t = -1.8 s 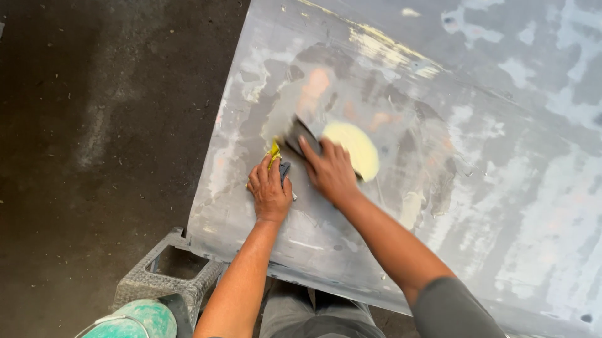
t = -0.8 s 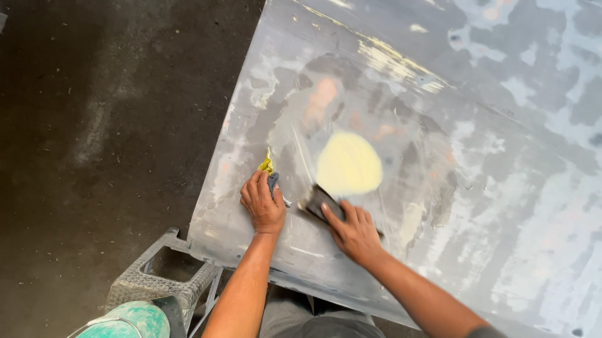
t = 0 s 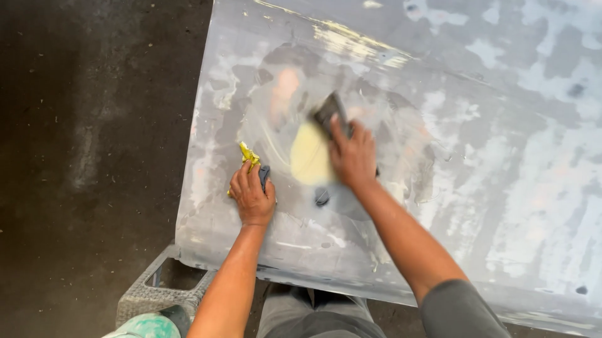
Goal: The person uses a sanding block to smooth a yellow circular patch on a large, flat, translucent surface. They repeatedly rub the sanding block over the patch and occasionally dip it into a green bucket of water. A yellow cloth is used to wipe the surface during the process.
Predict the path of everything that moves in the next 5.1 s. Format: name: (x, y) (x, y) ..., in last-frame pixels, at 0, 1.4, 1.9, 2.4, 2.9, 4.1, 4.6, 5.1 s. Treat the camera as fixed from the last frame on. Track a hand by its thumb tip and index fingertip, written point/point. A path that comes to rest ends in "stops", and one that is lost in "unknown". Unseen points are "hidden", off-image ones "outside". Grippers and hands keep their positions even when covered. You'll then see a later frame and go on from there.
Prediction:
black sanding block: (340, 131) (327, 176) (329, 207) (310, 212) (360, 184) (405, 199) (360, 213) (344, 208)
yellow and grey cloth: (252, 171) (254, 174) (255, 172) (257, 173) (234, 137) (361, 198) (247, 164) (261, 178)
left hand: (268, 184)/(257, 168) (270, 186)/(259, 168) (270, 185)/(259, 168) (271, 187)/(260, 167) (248, 141)/(230, 124) (363, 210)/(374, 195) (260, 173)/(244, 154) (274, 187)/(262, 168)
right hand: (333, 144)/(335, 118) (322, 191)/(319, 165) (323, 220)/(319, 196) (310, 221)/(301, 198) (349, 198)/(358, 172) (395, 200)/(419, 182) (354, 224)/(355, 200) (338, 221)/(331, 197)

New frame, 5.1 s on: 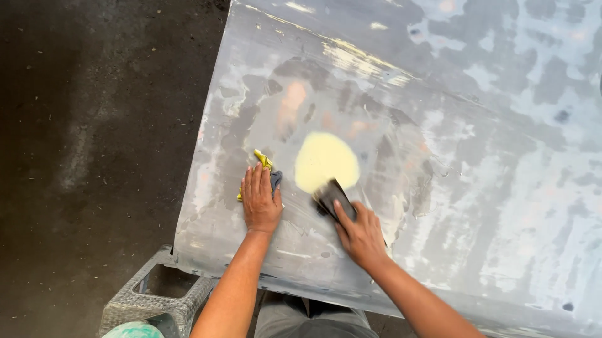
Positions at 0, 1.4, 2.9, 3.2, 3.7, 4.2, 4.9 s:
black sanding block: (344, 211) (330, 123) (342, 160) (323, 208) (316, 185) (313, 173) (346, 217)
right hand: (337, 223)/(333, 199) (322, 138)/(322, 110) (337, 170)/(332, 148) (320, 222)/(311, 199) (314, 202)/(304, 175) (309, 186)/(303, 160) (343, 226)/(338, 204)

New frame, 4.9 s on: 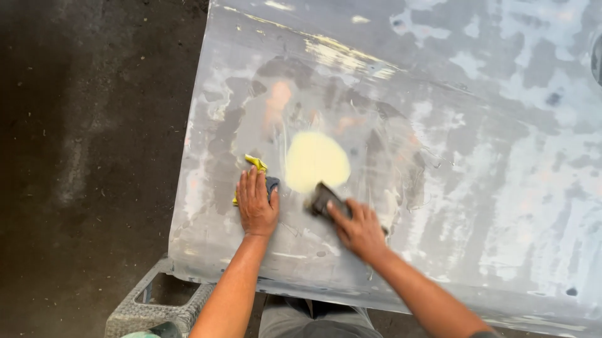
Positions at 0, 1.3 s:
black sanding block: (340, 212) (389, 213)
yellow and grey cloth: (257, 181) (293, 146)
left hand: (274, 190)/(260, 172) (304, 152)/(297, 136)
right hand: (339, 222)/(331, 200) (379, 216)/(396, 195)

